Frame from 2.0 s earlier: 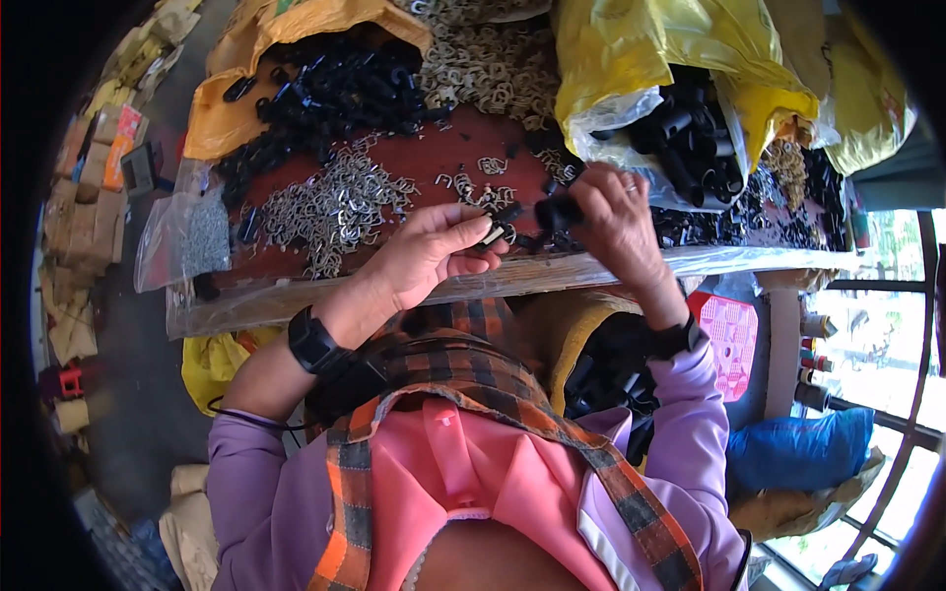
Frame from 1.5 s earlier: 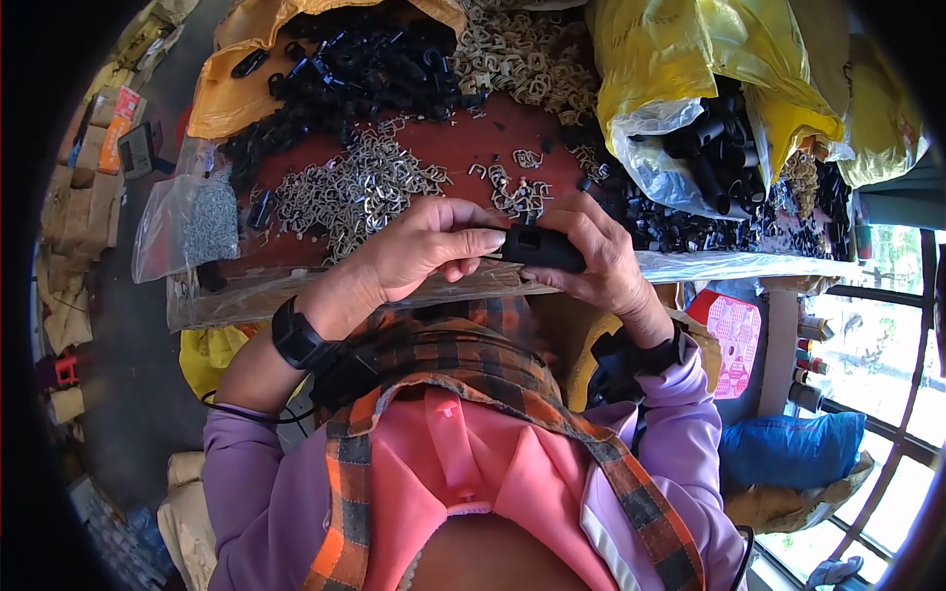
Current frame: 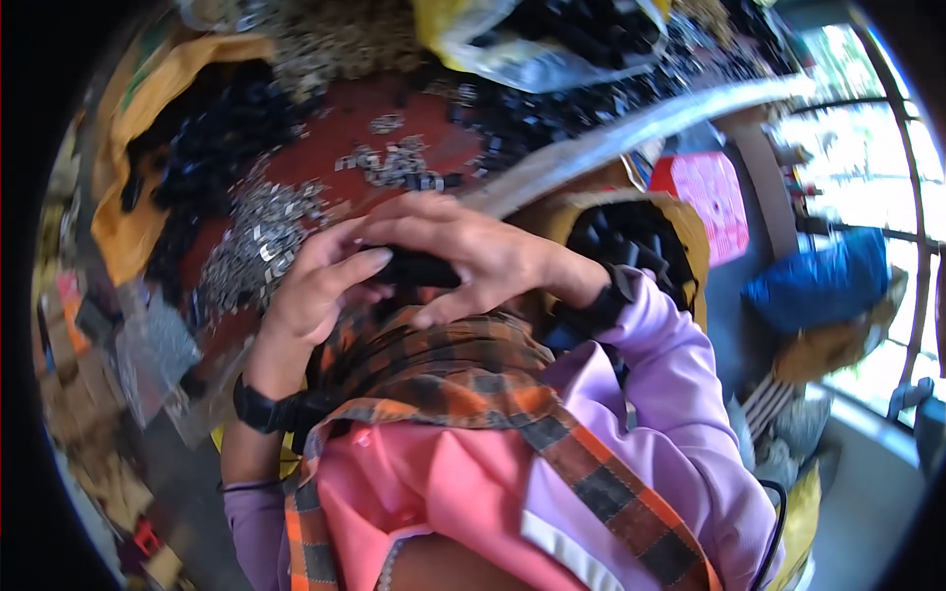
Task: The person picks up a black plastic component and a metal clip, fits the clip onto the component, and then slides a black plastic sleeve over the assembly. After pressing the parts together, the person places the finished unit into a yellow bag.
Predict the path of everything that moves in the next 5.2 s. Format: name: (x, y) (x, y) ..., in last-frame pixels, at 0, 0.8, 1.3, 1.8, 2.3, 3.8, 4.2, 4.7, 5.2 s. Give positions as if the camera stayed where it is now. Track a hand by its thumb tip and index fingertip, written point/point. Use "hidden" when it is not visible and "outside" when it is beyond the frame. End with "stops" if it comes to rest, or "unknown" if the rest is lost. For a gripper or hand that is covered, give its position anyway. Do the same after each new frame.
black plastic sleeve: (417, 269) (680, 265) hidden hidden hidden hidden hidden hidden hidden
left hand: (380, 256)/(390, 223) (369, 217)/(388, 205) (374, 226)/(389, 215) unknown
right hand: (419, 314)/(372, 227) (658, 267)/(670, 237) (620, 310)/(636, 265) (641, 352)/(673, 319) (639, 281)/(677, 261) (617, 302)/(643, 254) (613, 347)/(634, 311) (640, 361)/(659, 340) (656, 355)/(674, 335)

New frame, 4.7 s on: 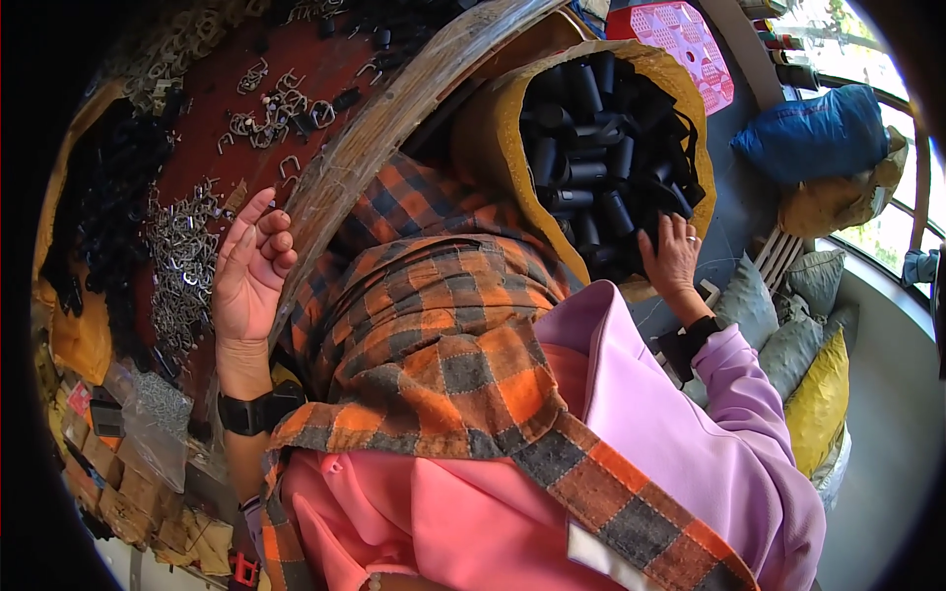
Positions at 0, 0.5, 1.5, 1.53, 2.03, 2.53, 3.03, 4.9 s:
left hand: (248, 229)/(269, 191) (243, 227)/(267, 189) (242, 230)/(265, 188) (242, 231)/(265, 189) (243, 232)/(263, 187) (181, 266)/(185, 236) (138, 238)/(126, 229) (157, 311)/(157, 284)
right hand: (644, 236)/(660, 209) (661, 228)/(678, 203) (638, 227)/(656, 195) (640, 222)/(658, 189) (605, 193)/(610, 150) (451, 93)/(434, 78) (276, 135)/(259, 133) (208, 89)/(210, 80)

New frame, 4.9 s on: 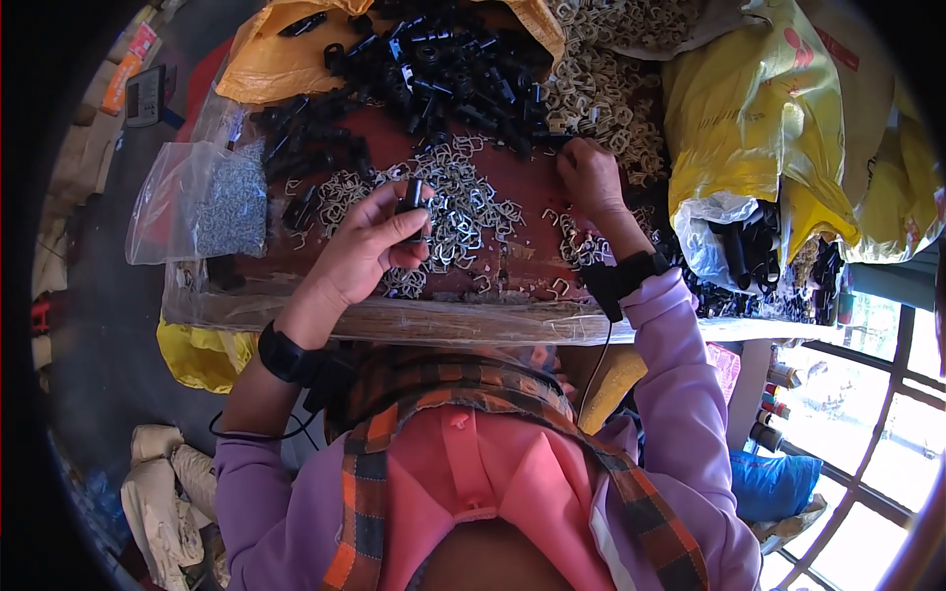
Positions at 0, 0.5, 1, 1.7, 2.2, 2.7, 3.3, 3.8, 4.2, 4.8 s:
black plastic component: (412, 208) (492, 251) (517, 282) (518, 288) (515, 280) (519, 297) (515, 293) (510, 287) (509, 284) (512, 272)
left hand: (414, 207)/(426, 191) (472, 245)/(494, 235) (497, 282)/(516, 277) (502, 288)/(517, 286) (500, 280)/(512, 283) (501, 290)/(514, 287) (494, 287)/(508, 289) (490, 284)/(505, 285) (491, 281)/(504, 284) (495, 274)/(506, 276)
right hand: (561, 155)/(567, 152) (549, 258)/(554, 253) (522, 303)/(524, 294) (595, 296)/(603, 282) (582, 281)/(585, 273) (532, 348)/(523, 311) (542, 330)/(543, 291) (552, 280)/(560, 269) (563, 261)/(573, 258) (553, 274)/(555, 261)

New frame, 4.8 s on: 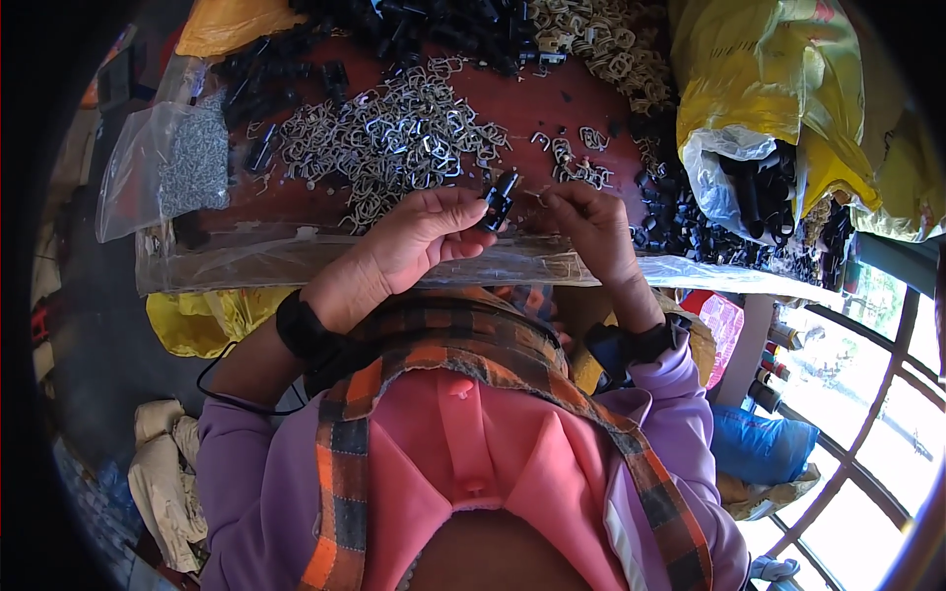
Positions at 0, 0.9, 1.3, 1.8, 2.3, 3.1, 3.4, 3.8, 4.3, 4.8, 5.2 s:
black plastic component: (498, 201) (478, 166) (491, 170) (499, 172) (489, 177) (511, 199) (515, 204) (515, 209) (497, 198) (497, 187) (492, 185)
left hand: (477, 203)/(492, 206) (453, 170)/(468, 173) (463, 175)/(482, 173) (472, 182)/(497, 176) (464, 188)/(492, 176) (485, 206)/(503, 195) (488, 212)/(507, 200) (492, 217)/(509, 208) (475, 208)/(490, 199) (474, 195)/(491, 191) (473, 195)/(488, 191)
right hand: (547, 206)/(548, 191) (513, 210)/(505, 179) (538, 190)/(525, 204) (525, 203)/(517, 209) (521, 205)/(519, 207) (533, 227)/(540, 221) (528, 233)/(536, 223) (521, 240)/(533, 220) (632, 118)/(638, 108) (592, 146)/(594, 139) (582, 158)/(585, 149)

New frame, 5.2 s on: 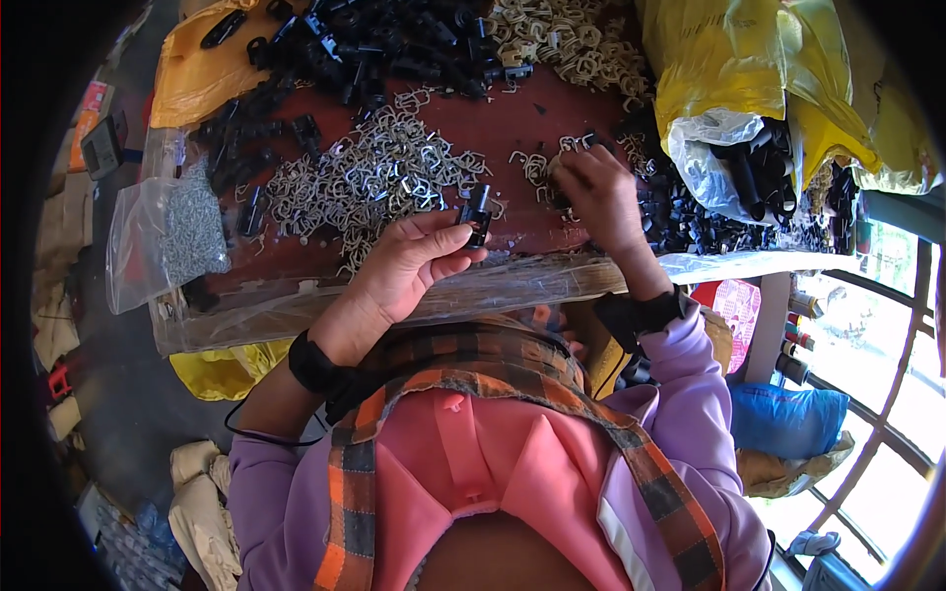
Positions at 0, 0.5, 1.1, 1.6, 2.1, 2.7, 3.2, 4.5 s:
black plastic component: (475, 216) (489, 226) (488, 227) (494, 223) (510, 223) (534, 223) (538, 225) (516, 253)
metal clip: hidden (489, 239) (486, 237) (494, 233) (504, 228) (531, 227) (534, 234) hidden
small black plastic cap: hidden hidden hidden (554, 208) (516, 241) hidden hidden hidden
black plastic sleeve: hidden hidden hidden hidden hidden hidden (752, 187) (544, 260)
left hand: (456, 229)/(471, 222) (470, 239)/(482, 227) (470, 232)/(483, 232) (479, 229)/(493, 222) (493, 232)/(504, 219) (519, 220)/(531, 220) (527, 223)/(536, 222) (527, 253)/(530, 239)
right hand: (563, 169)/(565, 160) (499, 238)/(498, 235) (573, 203)/(573, 192) (562, 213)/(555, 196) (528, 243)/(526, 224) (625, 211)/(638, 192) (744, 197)/(764, 176) (549, 240)/(532, 218)

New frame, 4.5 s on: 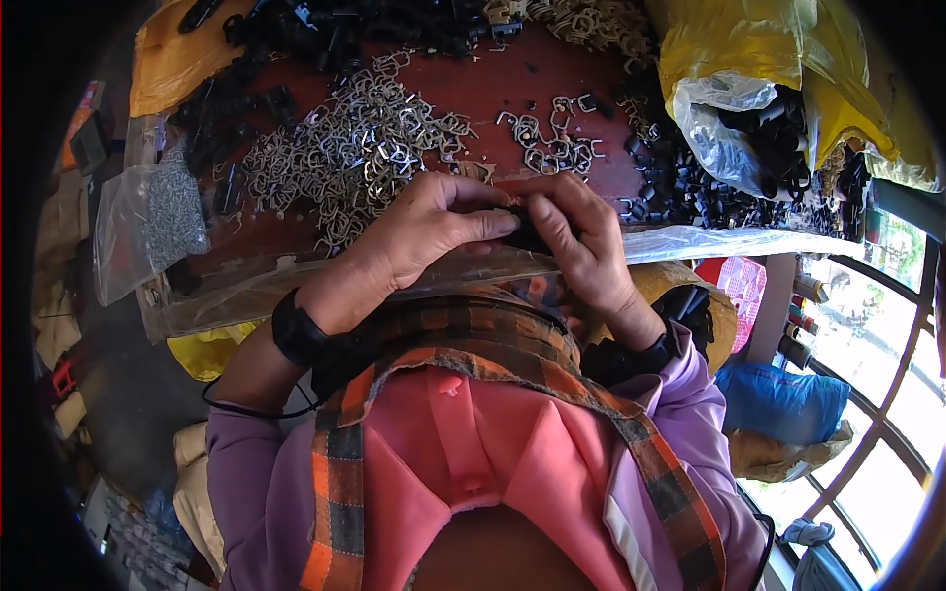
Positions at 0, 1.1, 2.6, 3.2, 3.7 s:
black plastic sleeve: (534, 229) (569, 270) hidden hidden hidden
black plastic component: hidden hidden (352, 38) (365, 156) (412, 160)
left hand: (515, 221)/(519, 206) (496, 194)/(500, 180) (363, 47)/(368, 38) (376, 171)/(388, 148) (422, 178)/(438, 156)
right hand: (538, 207)/(521, 183) (621, 275)/(542, 226) (612, 195)/(610, 183) (577, 105)/(578, 99) (569, 103)/(571, 98)

